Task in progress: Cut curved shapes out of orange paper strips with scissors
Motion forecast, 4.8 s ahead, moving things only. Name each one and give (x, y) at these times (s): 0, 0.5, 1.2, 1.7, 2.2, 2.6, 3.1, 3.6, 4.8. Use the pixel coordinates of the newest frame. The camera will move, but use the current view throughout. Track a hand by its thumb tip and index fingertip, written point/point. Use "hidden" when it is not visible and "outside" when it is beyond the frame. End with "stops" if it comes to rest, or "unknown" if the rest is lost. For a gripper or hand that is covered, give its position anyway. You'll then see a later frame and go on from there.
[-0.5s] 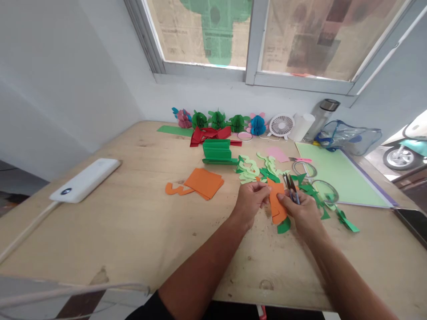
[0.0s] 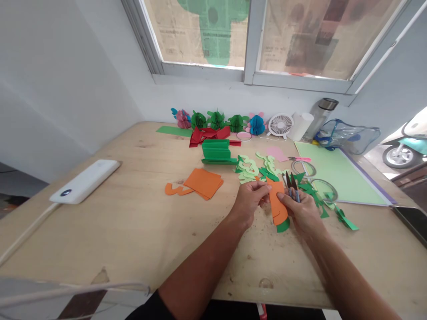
orange paper strip with drawn curves: (278, 202) (279, 201) (279, 201) (278, 201) (279, 201) (280, 200) (267, 188) (264, 186) (270, 189)
small black-bladed scissors: (292, 188) (295, 186) (295, 186) (294, 187) (296, 188) (295, 187) (286, 193) (277, 193) (279, 190)
left hand: (274, 188)/(271, 191) (280, 194)/(273, 198) (279, 189)/(274, 192) (277, 187)/(275, 194) (280, 196)/(275, 198) (286, 196)/(278, 203) (270, 186)/(265, 191) (266, 184)/(262, 187) (271, 186)/(268, 191)
right hand: (277, 193)/(278, 194) (277, 194)/(286, 198) (278, 192)/(282, 196) (277, 193)/(280, 197) (279, 192)/(283, 196) (278, 192)/(284, 198) (289, 186)/(279, 203) (282, 190)/(274, 209) (281, 187)/(288, 211)

